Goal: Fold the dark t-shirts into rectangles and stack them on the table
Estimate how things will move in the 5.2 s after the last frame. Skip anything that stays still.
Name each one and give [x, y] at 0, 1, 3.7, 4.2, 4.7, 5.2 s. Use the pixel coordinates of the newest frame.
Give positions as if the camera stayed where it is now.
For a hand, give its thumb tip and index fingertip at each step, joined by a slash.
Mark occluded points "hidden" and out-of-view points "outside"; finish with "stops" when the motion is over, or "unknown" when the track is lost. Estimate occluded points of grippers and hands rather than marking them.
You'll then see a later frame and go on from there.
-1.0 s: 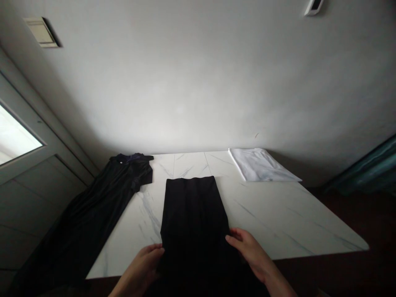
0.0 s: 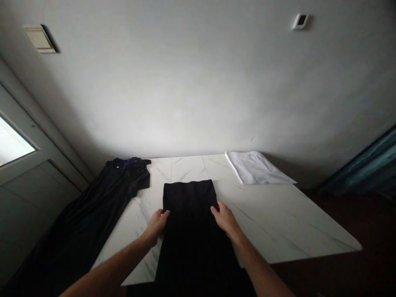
folded black t-shirt: [192, 233] [274, 180] [259, 175] [260, 175] [254, 171] [254, 171]
right hand: [212, 207]/[213, 204] [287, 165]/[281, 163] [260, 152]/[261, 155] [261, 153]/[262, 154] [246, 157]/[244, 153] [266, 162]/[269, 160]

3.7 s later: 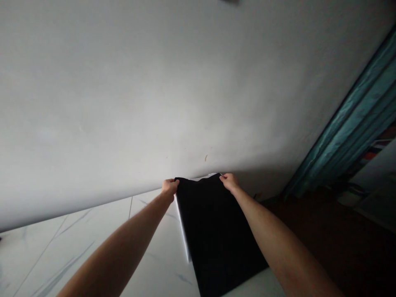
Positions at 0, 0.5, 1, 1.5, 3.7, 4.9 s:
folded black t-shirt: [218, 231] [218, 231] [208, 227] stops
left hand: [180, 180]/[178, 183] [177, 187]/[175, 182] [199, 196]/[198, 186] [170, 199]/[167, 191] unknown
right hand: [220, 177]/[221, 180] [220, 178]/[222, 178] [200, 190]/[199, 182] [227, 195]/[230, 188] [162, 276]/[161, 242] outside

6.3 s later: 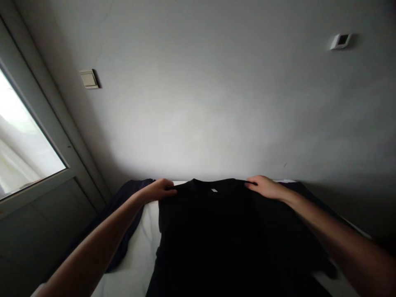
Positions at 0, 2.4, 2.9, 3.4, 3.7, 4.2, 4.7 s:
black t-shirt with white neck label: [213, 243] [209, 225] [204, 228] [198, 220] [195, 216] [202, 216] [206, 221]
left hand: [178, 193]/[173, 197] [165, 191]/[160, 187] [166, 198]/[164, 186] [163, 184]/[162, 187] [168, 189]/[165, 195] [167, 189]/[158, 178] unknown
right hand: [242, 186]/[248, 192] [260, 195]/[259, 192] [213, 182]/[212, 181] [195, 186]/[195, 181] stops

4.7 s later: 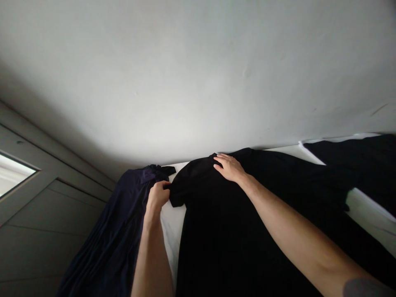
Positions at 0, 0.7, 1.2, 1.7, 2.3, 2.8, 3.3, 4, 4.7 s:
black t-shirt with white neck label: [248, 224] [255, 229] [255, 229] [255, 228] [255, 229] [255, 234] [259, 232] [256, 238] [272, 287]
right hand: [215, 164]/[213, 158] [214, 164]/[213, 158] [215, 162]/[215, 154] [219, 161]/[218, 159] [217, 157]/[213, 150] [190, 186]/[187, 185] [192, 184]/[189, 185] [185, 196]/[186, 193] [184, 236]/[182, 213]

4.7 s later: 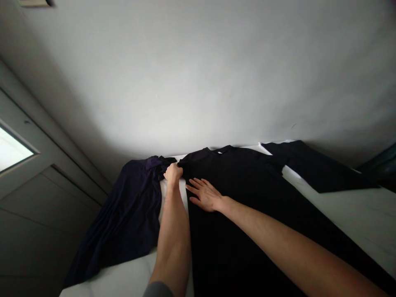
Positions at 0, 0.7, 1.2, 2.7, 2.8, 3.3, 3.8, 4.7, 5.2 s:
black t-shirt with white neck label: [247, 219] [251, 221] [244, 191] [271, 232] [271, 232] [271, 232] [266, 230] [235, 200] [235, 200]
left hand: [180, 170]/[180, 169] [179, 170]/[179, 167] [177, 172]/[178, 170] [196, 239]/[194, 221] [203, 270]/[198, 243] outside outside [216, 203]/[207, 189] [217, 203]/[209, 190]
right hand: [189, 200]/[185, 187] [188, 199]/[185, 185] [194, 197]/[187, 188] [190, 201]/[184, 190] [190, 200]/[184, 188] [187, 205]/[183, 191] [187, 205]/[184, 190] [262, 206]/[259, 190] [267, 207]/[261, 190]

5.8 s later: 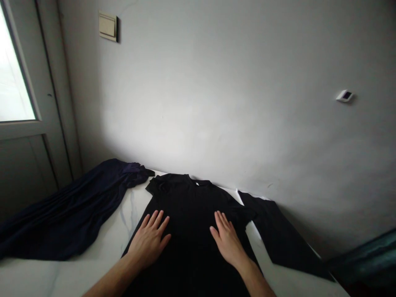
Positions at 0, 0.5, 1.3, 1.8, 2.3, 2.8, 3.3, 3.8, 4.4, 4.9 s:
black t-shirt with white neck label: [193, 243] [193, 243] [191, 227] [191, 227] [194, 229] [192, 229] [192, 233] [189, 235] [185, 244] [186, 246]
left hand: [169, 234]/[170, 217] [175, 211]/[176, 205] [167, 195]/[166, 185] [160, 173]/[156, 174] [158, 173]/[158, 175] [157, 168]/[157, 170] [173, 183]/[175, 178] [177, 209]/[182, 199] stops
right hand: [213, 227]/[215, 213] [216, 192]/[216, 189] [202, 178]/[202, 180] [201, 180]/[202, 182] [189, 174]/[190, 178] [188, 175]/[189, 177] [213, 182]/[213, 186] [210, 184]/[211, 185] [242, 207]/[246, 209] [250, 201]/[252, 198]

